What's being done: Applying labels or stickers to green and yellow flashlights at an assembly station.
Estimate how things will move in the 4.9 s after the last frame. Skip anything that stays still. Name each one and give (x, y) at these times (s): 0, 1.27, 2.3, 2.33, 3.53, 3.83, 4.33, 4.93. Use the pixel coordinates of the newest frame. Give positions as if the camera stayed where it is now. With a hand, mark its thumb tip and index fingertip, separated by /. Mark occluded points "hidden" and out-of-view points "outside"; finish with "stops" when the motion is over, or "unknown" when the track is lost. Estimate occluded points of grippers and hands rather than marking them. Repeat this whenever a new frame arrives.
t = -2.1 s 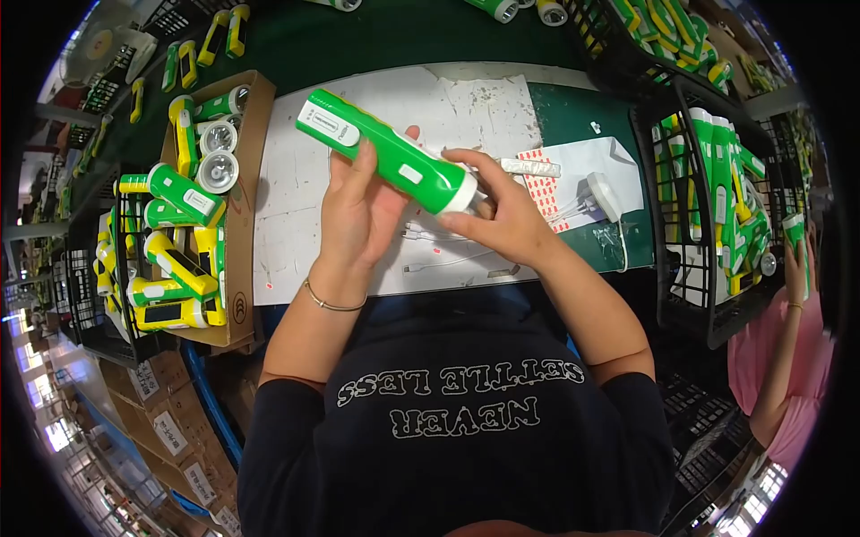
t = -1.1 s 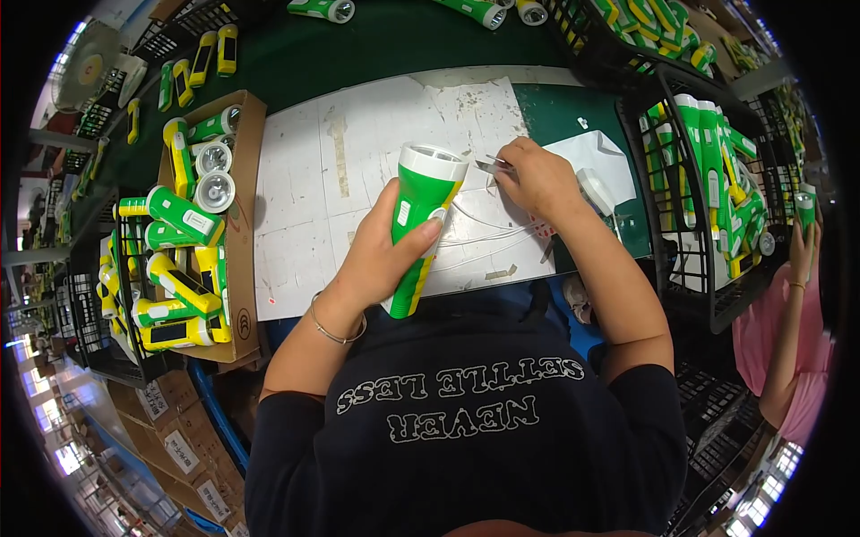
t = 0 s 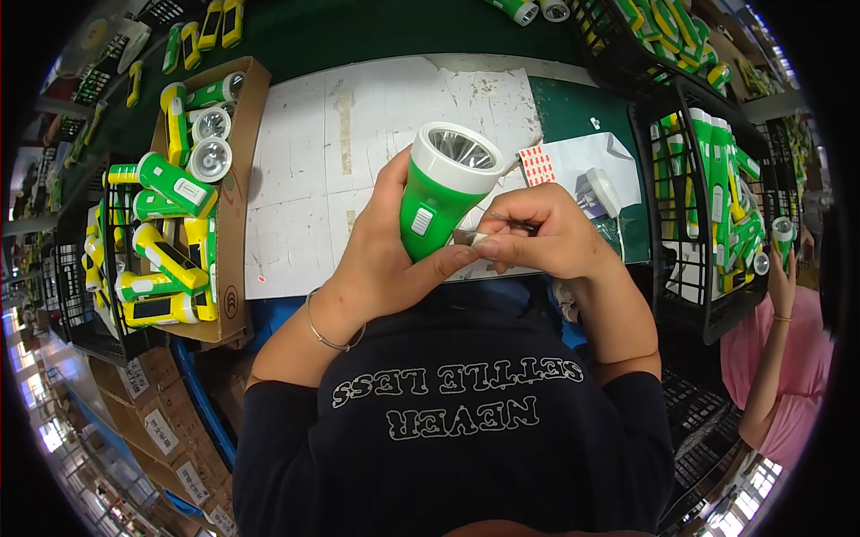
green and yellow flashlight: (441, 199) (441, 203) (431, 219) (431, 219) (429, 211) (426, 204) (422, 204) (491, 152)
knife with white wrapped handle: (481, 240) (480, 243) (531, 157) stops
small thin metal tool: hidden hidden (469, 213) (469, 212) (472, 202) (472, 200) (465, 179) hidden
left hand: (475, 258)/(424, 149) (476, 268)/(427, 153) (463, 249)/(433, 160) (462, 249)/(434, 162) (457, 236)/(425, 154) (452, 229)/(418, 149) (436, 199)/(406, 146) (395, 161)/(381, 117)
right hand: (479, 252)/(483, 253) (478, 256)/(483, 258) (481, 217)/(468, 201) (481, 217)/(469, 201) (464, 202)/(480, 188) (468, 202)/(467, 187) (471, 194)/(481, 195) (501, 227)/(507, 192)

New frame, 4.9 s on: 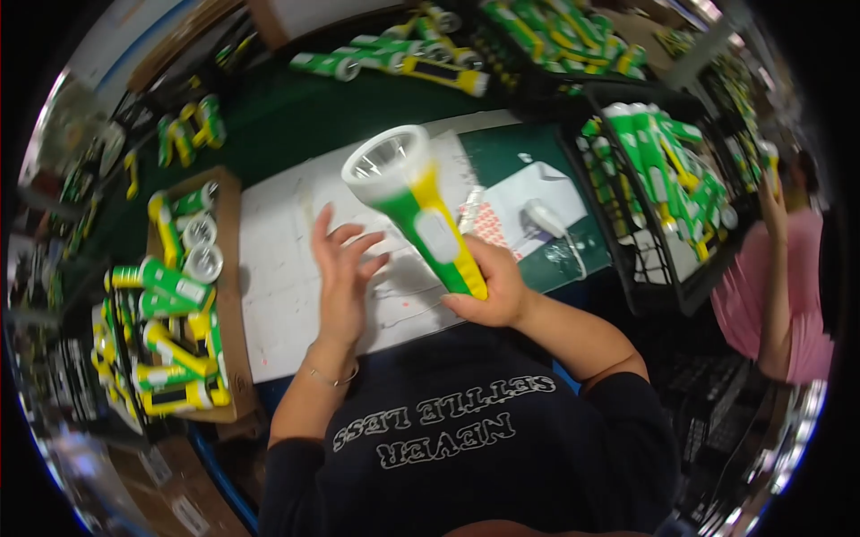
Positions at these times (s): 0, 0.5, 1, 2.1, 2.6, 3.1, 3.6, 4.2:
green and yellow flashlight: (423, 219) (654, 152) (651, 161) hidden hidden hidden hidden hidden
green and yellow flashlight: (443, 74) (443, 74) (443, 74) (395, 223) (368, 243) stops
left hand: (346, 247)/(332, 211) (366, 220)/(352, 190) (357, 221)/(341, 194) (341, 206)/(404, 217) (348, 208)/(376, 211) (346, 206)/(371, 210) (341, 205)/(375, 209) (352, 211)/(372, 210)
right hand: (446, 278)/(446, 247) (637, 181)/(668, 165) (638, 133)/(669, 130) (447, 195)/(411, 161) (428, 229)/(426, 210) (409, 246)/(416, 248) (392, 274)/(393, 265) (373, 269)/(406, 265)

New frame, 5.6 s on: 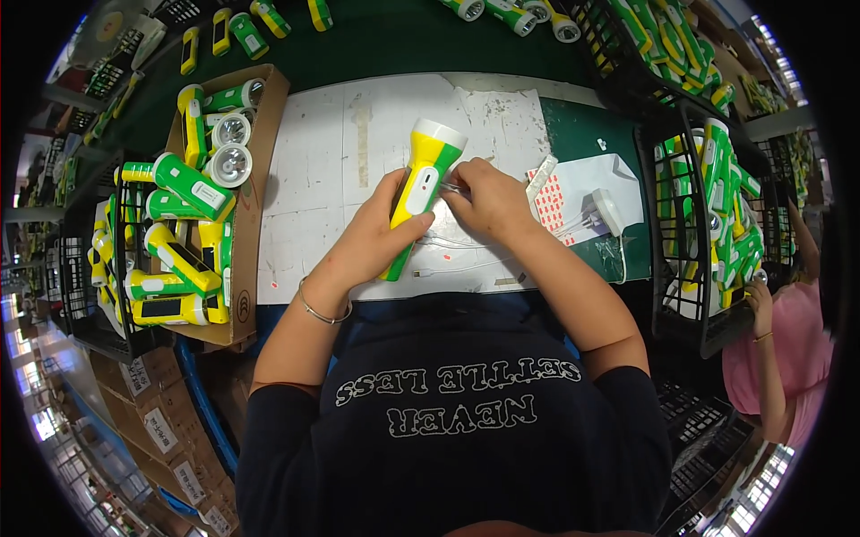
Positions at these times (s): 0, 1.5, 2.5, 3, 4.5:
green and yellow flashlight: (421, 196) (446, 166) hidden hidden hidden
green and yellow flashlight: (509, 13) (509, 13) (510, 16) (509, 126) (426, 167)
small thin metal tool: hidden (477, 224) (512, 107) (526, 55) hidden
white multi-head charging cable: (454, 191) hidden (474, 225) (474, 225) hidden
left hand: (430, 221)/(412, 183) (417, 156)/(459, 149) (422, 149)/(439, 147) (456, 176)/(438, 118) (409, 130)/(435, 140)
right hand: (447, 196)/(461, 182) (442, 248)/(452, 213) (526, 54)/(547, 26) (510, 67)/(547, 84) (440, 233)/(452, 232)

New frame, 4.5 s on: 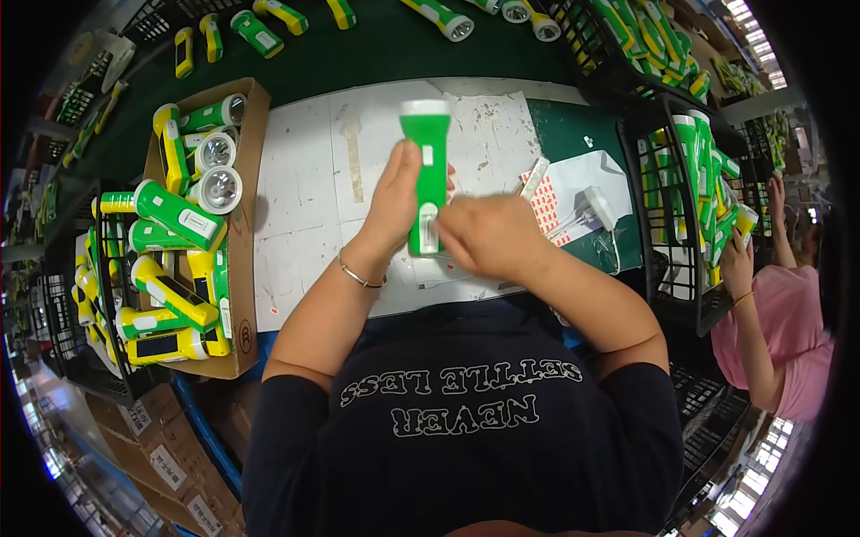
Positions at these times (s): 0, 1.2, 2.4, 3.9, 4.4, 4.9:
green and yellow flashlight: (426, 177) (432, 176) (414, 203) (463, 154) (720, 210) hidden
green and yellow flashlight: (439, 16) (439, 16) (439, 16) (439, 16) (439, 16) (480, 12)
white multi-head charging cable: hidden hidden (440, 215) hidden (497, 246) (497, 246)
left hand: (406, 139)/(430, 147) (429, 149)/(431, 146) (416, 248)/(399, 204) (450, 190)/(445, 143) (429, 169)/(432, 146) (406, 160)/(406, 142)
right hand: (444, 243)/(456, 241) (443, 187)/(478, 200) (443, 214)/(447, 186) (483, 248)/(493, 224) (698, 180)/(711, 194) (495, 52)/(518, 26)

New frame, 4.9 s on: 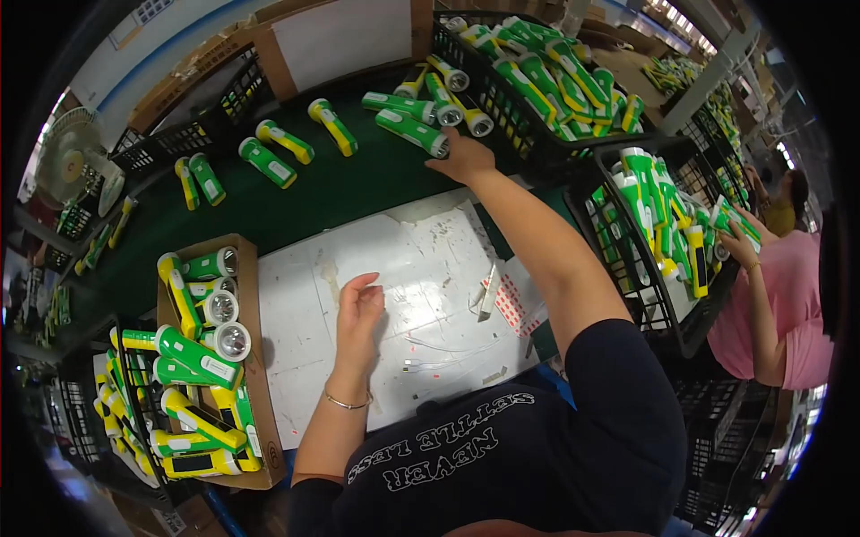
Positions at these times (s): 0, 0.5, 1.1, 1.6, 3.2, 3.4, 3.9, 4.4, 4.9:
green and yellow flashlight: (411, 133) (388, 207) (386, 308) (392, 308) (431, 352) (425, 350) (427, 342) (406, 314) (382, 317)
left hand: (375, 296)/(374, 278) (347, 285)/(399, 287) (366, 284)/(398, 291) (376, 287)/(400, 292) (429, 286)/(433, 275) (432, 289)/(431, 281) (423, 317)/(439, 309) (399, 295)/(410, 290) (345, 292)/(380, 285)
right hand: (435, 164)/(449, 130) (454, 216)/(436, 191) (452, 299)/(442, 281) (439, 329)/(432, 315) (428, 409)/(421, 410) (421, 412)/(431, 422) (423, 396)/(420, 399) (447, 344)/(451, 338) (456, 403)/(465, 393)

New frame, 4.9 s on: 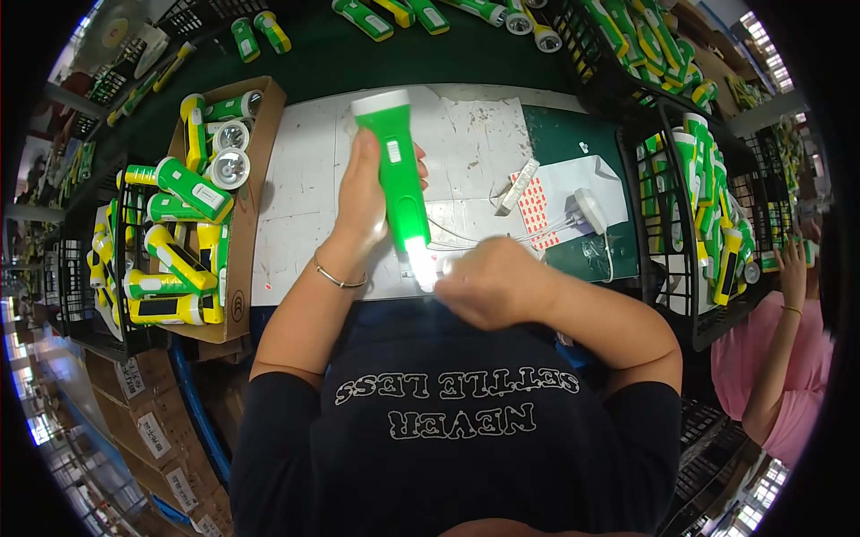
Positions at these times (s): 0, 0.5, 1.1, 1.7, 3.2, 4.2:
green and yellow flashlight: (398, 188) (417, 192) (436, 189) (412, 171) (436, 183) (719, 190)
white multi-head charging cable: (473, 238) hidden hidden (450, 188) (481, 230) (481, 230)
left hand: (365, 132)/(405, 141) (430, 166)/(426, 157) (374, 232)/(377, 201) (417, 211)/(398, 167) (423, 223)/(422, 183) (411, 162)/(419, 132)
right hand: (449, 292)/(462, 284) (452, 185)/(494, 203) (495, 212)/(487, 141) (450, 199)/(454, 193) (495, 167)/(487, 153) (728, 225)/(730, 235)

